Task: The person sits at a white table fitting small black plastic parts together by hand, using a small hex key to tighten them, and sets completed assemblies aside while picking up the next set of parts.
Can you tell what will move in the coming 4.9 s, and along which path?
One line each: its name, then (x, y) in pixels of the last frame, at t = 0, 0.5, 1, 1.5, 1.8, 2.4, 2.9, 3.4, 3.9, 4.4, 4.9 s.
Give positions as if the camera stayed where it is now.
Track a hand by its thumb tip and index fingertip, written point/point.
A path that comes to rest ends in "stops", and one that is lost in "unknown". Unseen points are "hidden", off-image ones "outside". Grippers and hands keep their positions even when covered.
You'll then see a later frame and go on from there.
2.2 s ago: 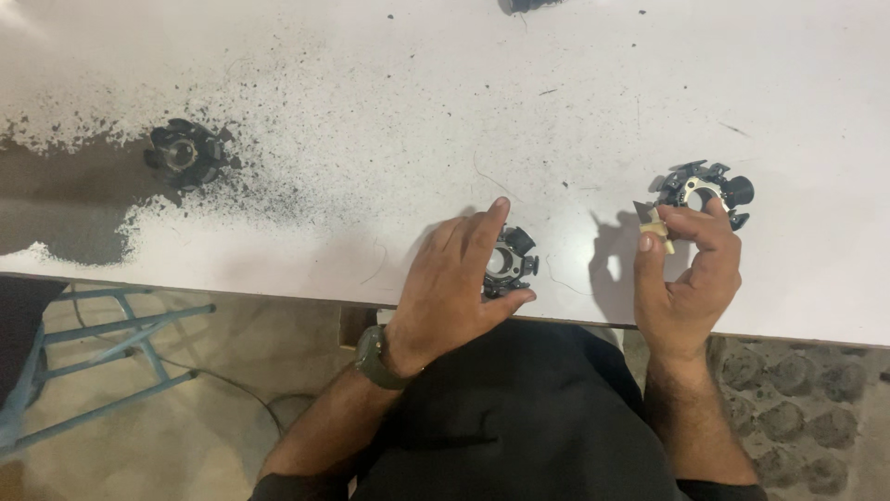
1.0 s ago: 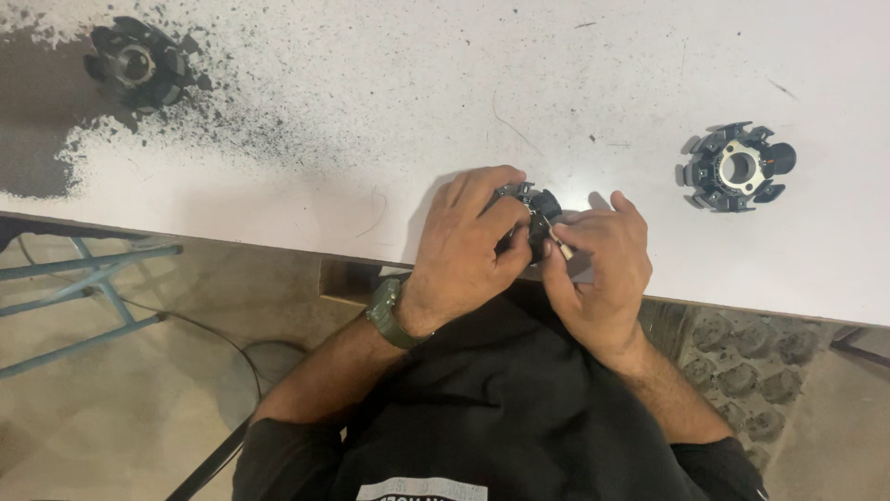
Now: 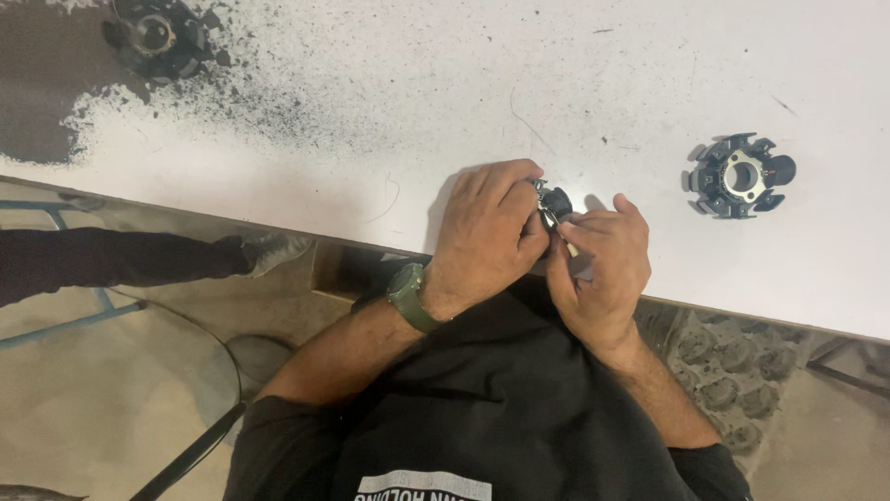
black stator core with metal hub: (535, 217) (527, 209) (527, 209) (527, 209) (527, 209) (527, 209) (524, 236) stops
small metal tool with cream handle: (565, 238) (575, 218) (581, 210) (578, 212) (589, 219) (589, 220) (568, 227) (562, 229) (561, 233) (562, 236) (560, 240)
left hand: (526, 217)/(525, 204) (595, 311)/(588, 276) (232, 150)/(229, 150) (229, 141)/(220, 142) (472, 244)/(477, 225) (509, 172)/(566, 148) (502, 213)/(515, 186) (519, 210)/(517, 202) (505, 233)/(509, 224) (505, 226)/(507, 217) (513, 216)/(513, 205)
right hand: (558, 236)/(567, 228) (556, 232)/(582, 213) (572, 213)/(587, 210) (566, 215)/(585, 210) (576, 219)/(596, 207) (575, 220)/(600, 205) (556, 227)/(574, 217) (550, 229)/(568, 217) (548, 231)/(566, 219) (547, 232)/(565, 222) (546, 239)/(564, 230)

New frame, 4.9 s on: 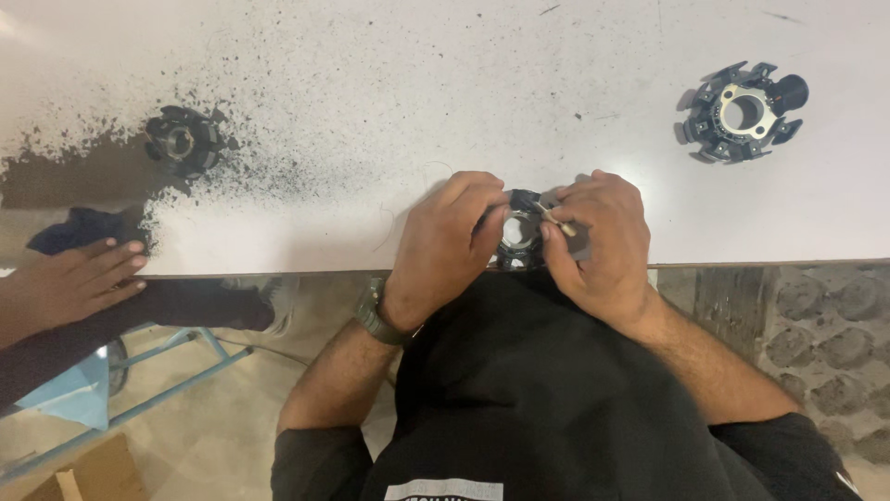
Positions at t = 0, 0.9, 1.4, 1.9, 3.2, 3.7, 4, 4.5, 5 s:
black stator core with metal hub: (516, 230) (518, 228) (522, 227) (524, 229) (527, 223) (528, 208) (658, 122) (675, 122) (675, 122)
black stator core with metal hub: (182, 141) (182, 141) (182, 141) (182, 141) (182, 141) (182, 141) (184, 130) (391, 144) (507, 210)
black stator core with metal hub: (745, 113) (745, 113) (745, 113) (745, 113) (745, 113) (745, 113) (779, 71) outside outside
small metal tool with cream handle: (559, 221) (550, 228) (556, 226) (553, 238) (576, 203) (539, 194) (707, 93) (593, 157) (605, 158)
left hand: (504, 210)/(502, 199) (497, 222)/(492, 212) (513, 243)/(510, 228) (510, 213)/(506, 198) (448, 185)/(440, 183) (329, 145)/(266, 121) (244, 133)/(129, 106) (440, 174)/(357, 83) (539, 284)/(516, 183)
right hand: (547, 224)/(557, 211) (542, 230)/(547, 219) (549, 227)/(555, 216) (546, 237)/(551, 231) (570, 214)/(575, 210) (538, 240)/(540, 207) (672, 153)/(701, 129) (587, 193)/(596, 166) (590, 206)/(601, 175)

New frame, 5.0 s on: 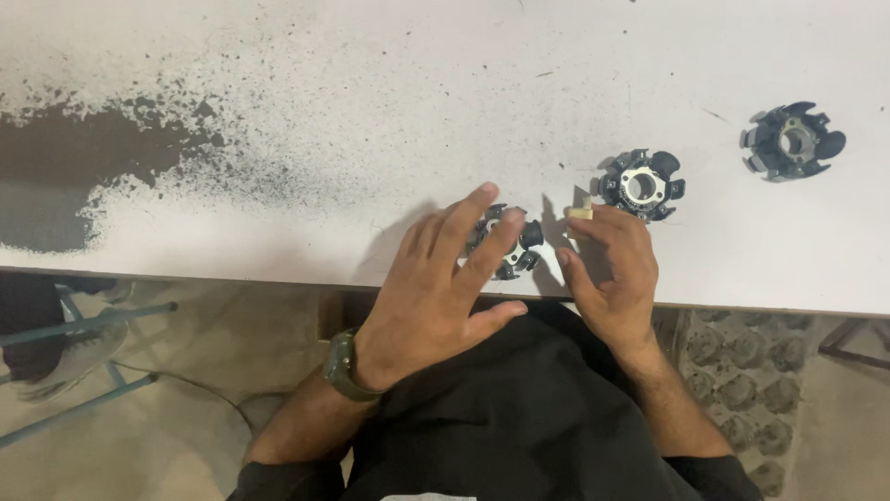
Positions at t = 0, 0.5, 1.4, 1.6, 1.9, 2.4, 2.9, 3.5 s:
black stator core with metal hub: (503, 242) (505, 247) (499, 264) (499, 265) (499, 264) (501, 262) (502, 261) (496, 265)
small metal tool with cream handle: (580, 209) (571, 219) (539, 283) (539, 282) (537, 279) (540, 279) (537, 278) (543, 263)
left hand: (519, 315)/(520, 218) (511, 253)/(520, 230) (505, 269)/(501, 255) (503, 269)/(500, 255) (502, 276)/(499, 268) (503, 264)/(495, 258) (498, 261)/(495, 253) (495, 255)/(491, 225)
right hand: (563, 249)/(576, 223) (556, 252)/(569, 233) (527, 281)/(536, 269) (527, 279)/(534, 268) (527, 277)/(534, 265) (529, 277)/(539, 265) (528, 277)/(531, 267) (533, 259)/(544, 248)

